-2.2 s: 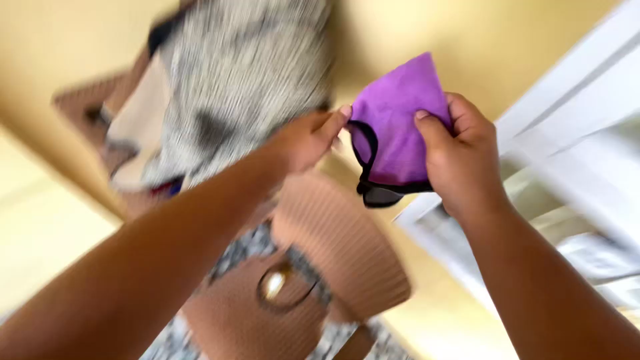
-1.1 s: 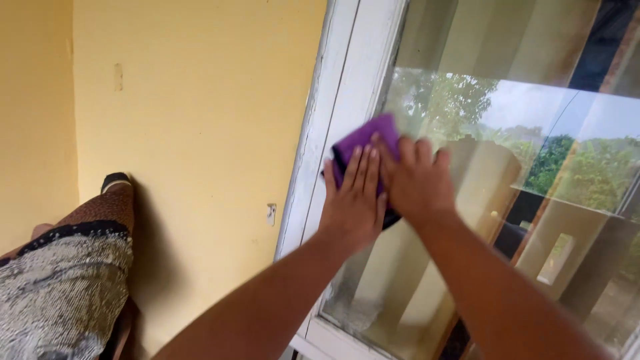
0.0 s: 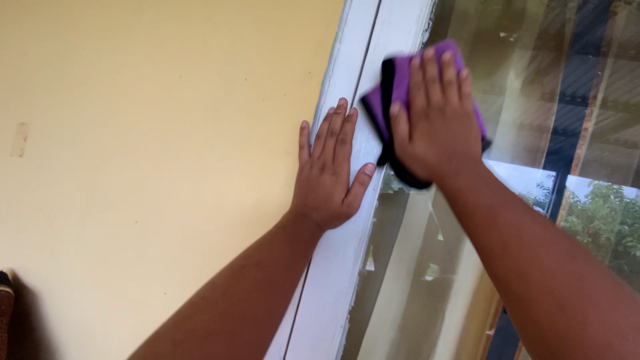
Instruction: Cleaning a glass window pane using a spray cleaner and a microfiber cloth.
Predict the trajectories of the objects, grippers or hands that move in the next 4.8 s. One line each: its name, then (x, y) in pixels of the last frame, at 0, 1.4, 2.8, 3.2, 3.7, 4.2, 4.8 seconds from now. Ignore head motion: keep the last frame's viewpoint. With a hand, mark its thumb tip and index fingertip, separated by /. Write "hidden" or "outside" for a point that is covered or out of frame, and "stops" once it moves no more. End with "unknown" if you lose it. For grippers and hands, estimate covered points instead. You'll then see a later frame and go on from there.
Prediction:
purple microfiber cloth with black trim: (425, 110) (400, 72) (460, 125) (483, 151) (439, 275) (438, 144) (479, 140)
left hand: (369, 164)/(350, 110) (338, 160)/(325, 107) (353, 170)/(347, 130) (347, 176)/(338, 169) (341, 174)/(330, 185) (336, 161)/(336, 128) (340, 164)/(336, 139)
right hand: (398, 104)/(420, 58) (374, 69)/(384, 26) (422, 127)/(435, 79) (457, 170)/(444, 123) (411, 290)/(388, 233) (399, 153)/(411, 101) (429, 143)/(459, 89)

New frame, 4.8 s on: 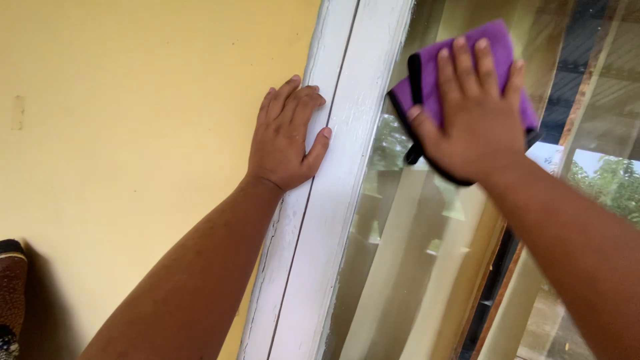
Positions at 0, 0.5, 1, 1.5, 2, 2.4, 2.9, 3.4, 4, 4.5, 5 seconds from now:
purple microfiber cloth with black trim: (465, 100) (488, 93) (384, 80) (441, 14) outside (437, 98) (446, 118) (539, 114) (487, 115) (543, 123) (530, 172)
left hand: (324, 129)/(320, 103) (321, 123)/(317, 99) (321, 123)/(314, 90) (317, 125)/(305, 85) (317, 122)/(308, 89) (320, 128)/(312, 98) (332, 169)/(324, 136) (329, 186)/(322, 151) (324, 182)/(321, 152) (326, 182)/(323, 153) (320, 182)/(318, 154)
right hand: (413, 104)/(447, 46) (439, 82)/(471, 37) (352, 111)/(340, 62) (394, 24)/outside outside (389, 119)/(398, 65) (399, 122)/(425, 68) (486, 120)/(509, 61) (429, 129)/(451, 72) (488, 140)/(504, 81) (480, 195)/(478, 140)

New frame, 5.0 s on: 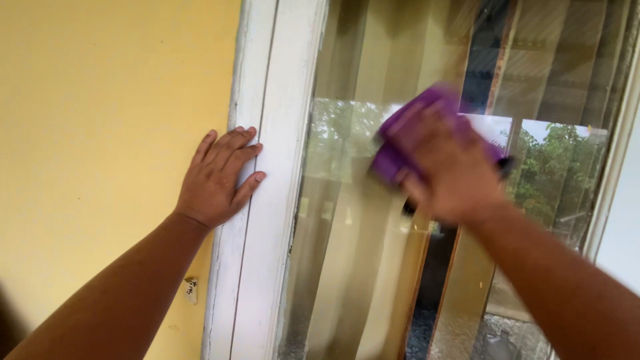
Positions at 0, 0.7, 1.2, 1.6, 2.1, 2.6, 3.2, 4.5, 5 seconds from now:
purple microfiber cloth with black trim: (438, 148) (500, 136) (303, 175) (296, 143) (296, 196) outside (304, 183) (306, 113) (459, 164)
left hand: (260, 174)/(256, 148) (297, 144)/(285, 125) (257, 149)/(245, 122) (235, 166)/(235, 134) (234, 179)/(223, 129) (238, 175)/(228, 133) (233, 132)/(234, 108) (264, 142)/(234, 86) (366, 211)/(363, 163)
right hand: (400, 173)/(397, 124) (445, 165)/(454, 112) (276, 209)/(262, 174) (275, 180)/(243, 148) (278, 233)/(247, 202) outside (282, 227)/(258, 193) (266, 145)/(267, 96) (415, 185)/(422, 136)

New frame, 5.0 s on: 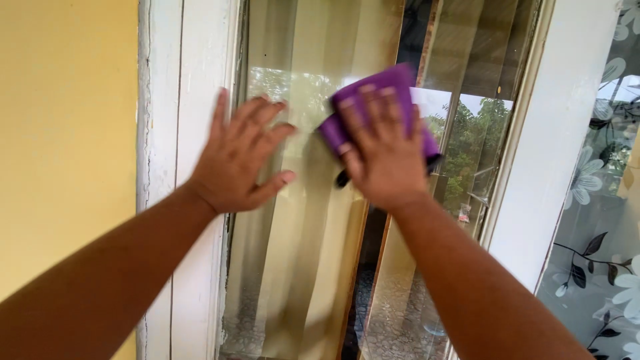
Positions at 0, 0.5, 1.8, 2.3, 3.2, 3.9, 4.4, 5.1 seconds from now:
purple microfiber cloth with black trim: (380, 125) (463, 117) (483, 117) (401, 149) (464, 152) (424, 161) (425, 181) (430, 164)
left hand: (293, 171)/(290, 125) (300, 157)/(296, 117) (306, 157)/(302, 117) stops
right hand: (342, 146)/(347, 99) (421, 132)/(432, 80) (447, 126)/(463, 80) (375, 186)/(359, 146) (425, 143)/(475, 111) (388, 193)/(390, 143) (389, 213)/(392, 164) (392, 165)/(428, 123)

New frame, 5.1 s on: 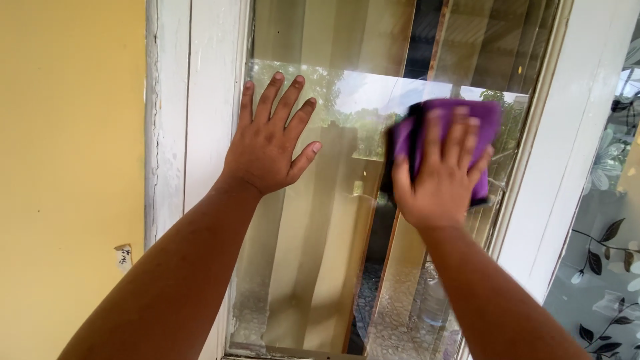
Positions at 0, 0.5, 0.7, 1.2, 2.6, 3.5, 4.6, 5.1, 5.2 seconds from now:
purple microfiber cloth with black trim: (443, 152) (446, 150) (421, 159) (417, 154) (457, 115) (456, 129) (454, 137) (452, 141) (451, 142)
right hand: (403, 153)/(441, 108) (402, 141)/(447, 100) (374, 163)/(411, 117) (369, 159)/(406, 111) (416, 95)/(462, 61) (415, 134)/(447, 86) (415, 146)/(443, 99) (415, 152)/(440, 105) (414, 153)/(441, 107)

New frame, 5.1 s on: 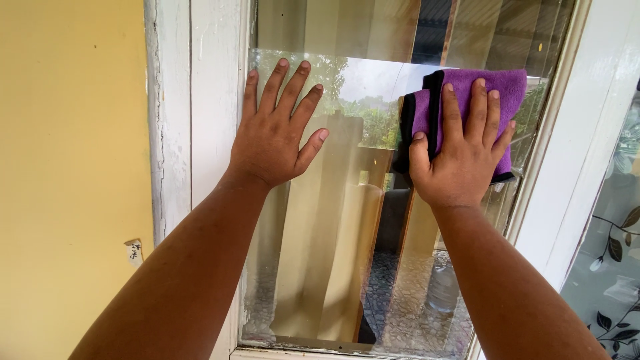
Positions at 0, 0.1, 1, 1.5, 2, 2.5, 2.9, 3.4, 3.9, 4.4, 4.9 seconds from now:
purple microfiber cloth with black trim: (462, 126) (462, 127) (494, 111) (476, 112) (436, 109) (444, 97) (405, 114) (420, 123) (448, 95) (474, 70) (461, 82)
right hand: (423, 139)/(450, 88) (423, 139)/(450, 91) (451, 95)/(502, 59) (443, 145)/(448, 85) (396, 155)/(392, 97) (404, 135)/(401, 83) (372, 146)/(365, 96) (382, 173)/(369, 124) (400, 143)/(390, 91) (424, 109)/(418, 49) (416, 126)/(411, 66)

